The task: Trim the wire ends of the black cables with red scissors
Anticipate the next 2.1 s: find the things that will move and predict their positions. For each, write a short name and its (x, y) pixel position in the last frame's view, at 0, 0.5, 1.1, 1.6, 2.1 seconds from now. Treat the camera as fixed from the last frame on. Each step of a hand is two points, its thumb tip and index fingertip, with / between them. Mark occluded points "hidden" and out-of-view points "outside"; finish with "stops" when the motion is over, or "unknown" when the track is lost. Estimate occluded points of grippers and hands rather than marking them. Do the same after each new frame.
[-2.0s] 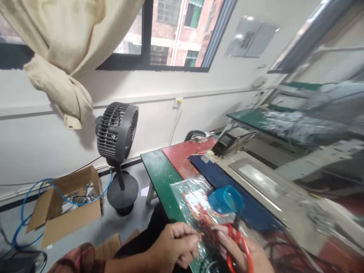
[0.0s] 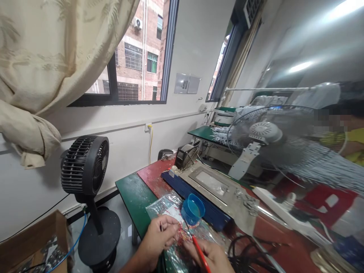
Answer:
red-handled scissors: (196, 246) (205, 245) (201, 247) stops
black cable: (162, 227) (187, 248) stops
left hand: (182, 224)/(179, 227) (189, 244)/(188, 246) (188, 240)/(186, 251) (188, 240)/(186, 253) (185, 243)/(188, 246)
right hand: (185, 239)/(196, 263) (191, 234)/(191, 252) (191, 234)/(192, 262) (192, 232)/(195, 264) (194, 233)/(195, 263)

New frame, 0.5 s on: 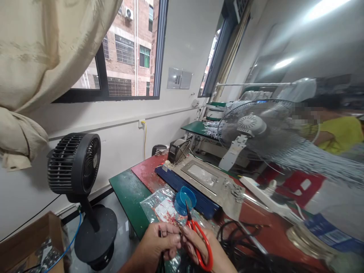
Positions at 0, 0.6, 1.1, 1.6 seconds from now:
left hand: (180, 234)/(180, 236) (179, 231)/(178, 241) (179, 231)/(178, 243) (177, 234)/(180, 236)
right hand: (183, 225)/(183, 242) (183, 225)/(184, 251) stops

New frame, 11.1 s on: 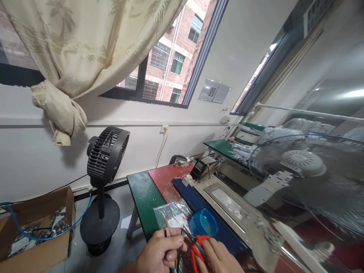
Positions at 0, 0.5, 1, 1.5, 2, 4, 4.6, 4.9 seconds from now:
red-handled scissors: hidden hidden (201, 255) (198, 264) (210, 257) (194, 260) (204, 261) (204, 265)
black cable: (180, 246) (177, 249) (153, 237) (175, 258) (186, 255) (173, 254) (188, 260) (188, 262)
left hand: (184, 239)/(183, 239) (180, 238)/(179, 237) (154, 254)/(156, 222) (172, 270)/(180, 230) (190, 258)/(184, 253) (182, 236)/(179, 242) (192, 259)/(187, 257) (192, 258)/(188, 260)

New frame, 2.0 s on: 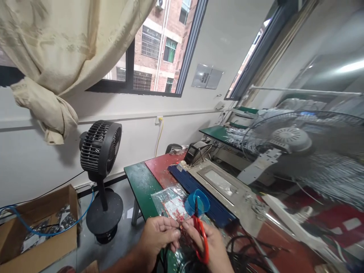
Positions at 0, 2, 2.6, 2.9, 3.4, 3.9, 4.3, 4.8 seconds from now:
red-handled scissors: (200, 229) (187, 234) (195, 233) (195, 236) (195, 235) (197, 237) (198, 238) (197, 234)
black cable: (179, 230) (168, 231) (181, 234) (181, 236) (181, 235) (182, 234) (184, 237) (182, 231)
left hand: (182, 232)/(178, 229) (175, 215)/(173, 221) (184, 232)/(180, 232) (184, 232)/(181, 234) (182, 228)/(181, 235) (184, 230)/(180, 237) (185, 235)/(184, 240) (183, 225)/(181, 229)
right hand: (183, 225)/(186, 233) (178, 234)/(190, 251) (183, 223)/(187, 243) (182, 224)/(185, 246) (184, 223)/(187, 249) (185, 223)/(188, 252) (186, 226)/(191, 255) (186, 222)/(185, 247)

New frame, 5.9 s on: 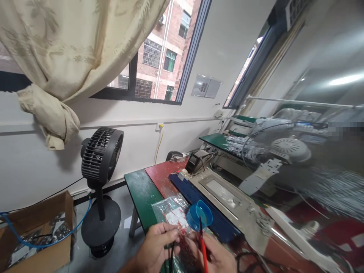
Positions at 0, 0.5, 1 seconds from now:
red-handled scissors: (203, 244) (197, 250) (191, 255)
left hand: (179, 230)/(176, 232) (179, 227)/(176, 227) (183, 244)/(183, 244)

